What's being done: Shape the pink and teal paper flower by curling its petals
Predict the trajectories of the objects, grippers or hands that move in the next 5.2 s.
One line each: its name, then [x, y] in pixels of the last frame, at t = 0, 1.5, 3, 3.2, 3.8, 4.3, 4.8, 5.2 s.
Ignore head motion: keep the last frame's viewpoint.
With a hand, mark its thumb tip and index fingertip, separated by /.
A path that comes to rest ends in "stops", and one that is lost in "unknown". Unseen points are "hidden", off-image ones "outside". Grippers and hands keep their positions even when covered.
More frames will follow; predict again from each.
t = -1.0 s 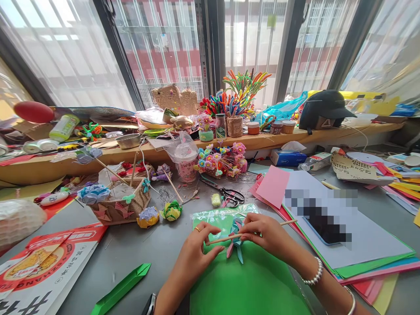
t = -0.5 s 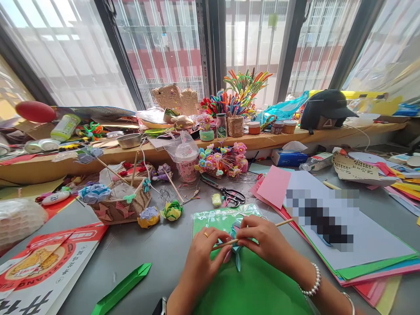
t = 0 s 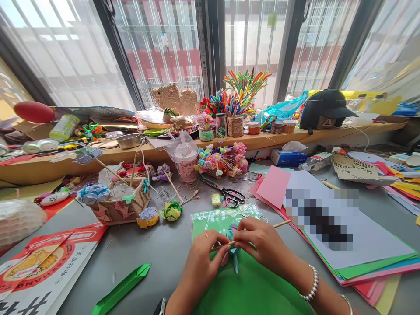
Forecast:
pink and teal paper flower: [233, 243] [231, 244] [230, 235] [231, 233] stops
right hand: [236, 242]/[235, 245] [234, 242]/[234, 244] [234, 239]/[229, 243] [234, 241]/[226, 244] [232, 248]/[230, 250] [233, 247]/[229, 249] stops

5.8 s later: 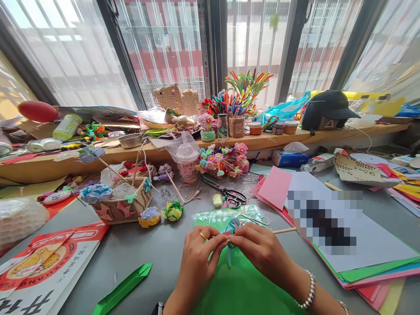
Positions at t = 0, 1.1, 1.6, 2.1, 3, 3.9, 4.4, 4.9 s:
thin wooden stick: [253, 234] [249, 235] [254, 234] [252, 237] [249, 239] [249, 240] [248, 242] [243, 242]
left hand: [223, 243]/[230, 236] [230, 266]/[224, 215] [222, 242]/[220, 215] [227, 239]/[232, 236] [225, 239]/[228, 242] [228, 239]/[231, 241] stops
right hand: [237, 242]/[228, 241] [241, 235]/[235, 236] [243, 236]/[235, 235] [241, 240]/[233, 240] [237, 241]/[229, 240] [238, 244]/[226, 243] [237, 245]/[229, 247] [234, 243]/[228, 240]

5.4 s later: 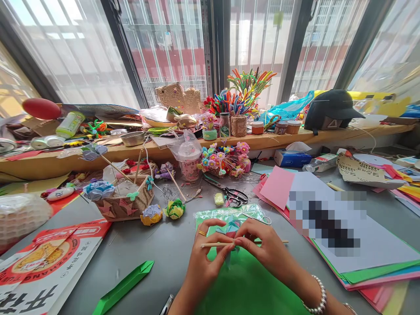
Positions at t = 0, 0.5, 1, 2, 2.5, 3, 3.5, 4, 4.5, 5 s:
left hand: [232, 242]/[236, 244] [232, 244]/[236, 246] [231, 244]/[237, 246] [228, 241]/[226, 226] [230, 243]/[224, 214] [233, 243]/[232, 231] [235, 244]/[232, 231] [234, 244]/[232, 231] [235, 244]/[233, 229] [235, 243]/[233, 227]
right hand: [234, 238]/[235, 245] [236, 242]/[234, 246] [236, 245]/[230, 246] [240, 235]/[236, 238] [241, 235]/[237, 237] [241, 235]/[237, 238] [242, 235]/[239, 238] stops

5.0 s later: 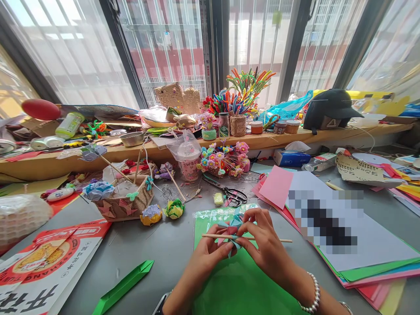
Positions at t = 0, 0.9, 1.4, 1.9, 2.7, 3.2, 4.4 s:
pink and teal paper flower: [232, 231] [233, 228] [233, 224] [222, 225] [230, 233] [229, 233] [231, 237]
thin wooden stick: [247, 238] [246, 231] [248, 231] [255, 227] [254, 230] stops
left hand: [234, 242]/[232, 227] [228, 234]/[228, 219] [225, 232]/[223, 217] [219, 225]/[217, 220] [228, 232]/[225, 223] [230, 235]/[226, 225] [229, 235]/[227, 231]
right hand: [241, 234]/[240, 238] [240, 230]/[246, 222] [240, 227]/[249, 217] [245, 224]/[237, 221] [241, 230]/[240, 232] [241, 229]/[240, 232] [239, 234]/[237, 232]

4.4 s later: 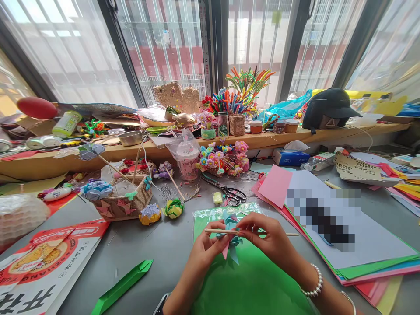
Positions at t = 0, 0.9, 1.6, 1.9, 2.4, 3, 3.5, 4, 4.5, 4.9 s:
thin wooden stick: [252, 232] [252, 232] [255, 232] [254, 234] [253, 231] [253, 232] [251, 233] [249, 235] [248, 236] [248, 240]
left hand: [228, 234]/[226, 230] [229, 233]/[226, 230] [232, 236]/[228, 228] [231, 236]/[227, 229] [232, 237]/[227, 226] [231, 238]/[227, 227] [227, 241]/[228, 236] [228, 240]/[225, 233] [228, 238]/[222, 237] [229, 241]/[224, 242]
right hand: [238, 233]/[236, 231] [238, 232]/[233, 233] [236, 230]/[236, 234] [236, 233]/[237, 235] [237, 230]/[234, 234] [237, 232]/[234, 236] [238, 234]/[234, 237] [237, 237]/[231, 239] [234, 239]/[230, 240] [234, 231]/[234, 244]

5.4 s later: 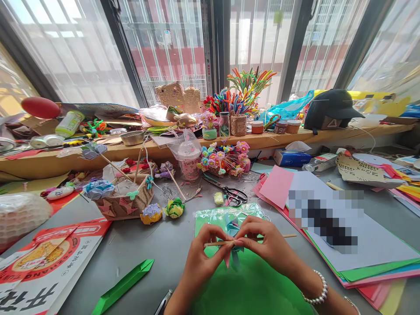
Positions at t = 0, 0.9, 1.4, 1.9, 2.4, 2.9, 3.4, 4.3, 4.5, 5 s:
pink and teal paper flower: [233, 240] [233, 233] [230, 244] [231, 242] [235, 230] [234, 230] [234, 227] [235, 222] [234, 222] [234, 228]
left hand: [231, 242]/[227, 241] [218, 242]/[216, 217] [224, 232]/[225, 223] [225, 233]/[224, 225] [224, 241]/[231, 237] [224, 239]/[231, 238] [221, 240]/[231, 238] [224, 242]/[233, 239] [223, 241]/[233, 239] [228, 237]/[222, 217]
right hand: [234, 240]/[233, 244] [237, 235]/[234, 237] [234, 245]/[231, 248] [236, 242]/[234, 245] [238, 236]/[235, 239] [236, 237]/[232, 239] [235, 237]/[232, 240] [236, 237]/[233, 241] [237, 236]/[232, 240] [238, 233]/[234, 235]

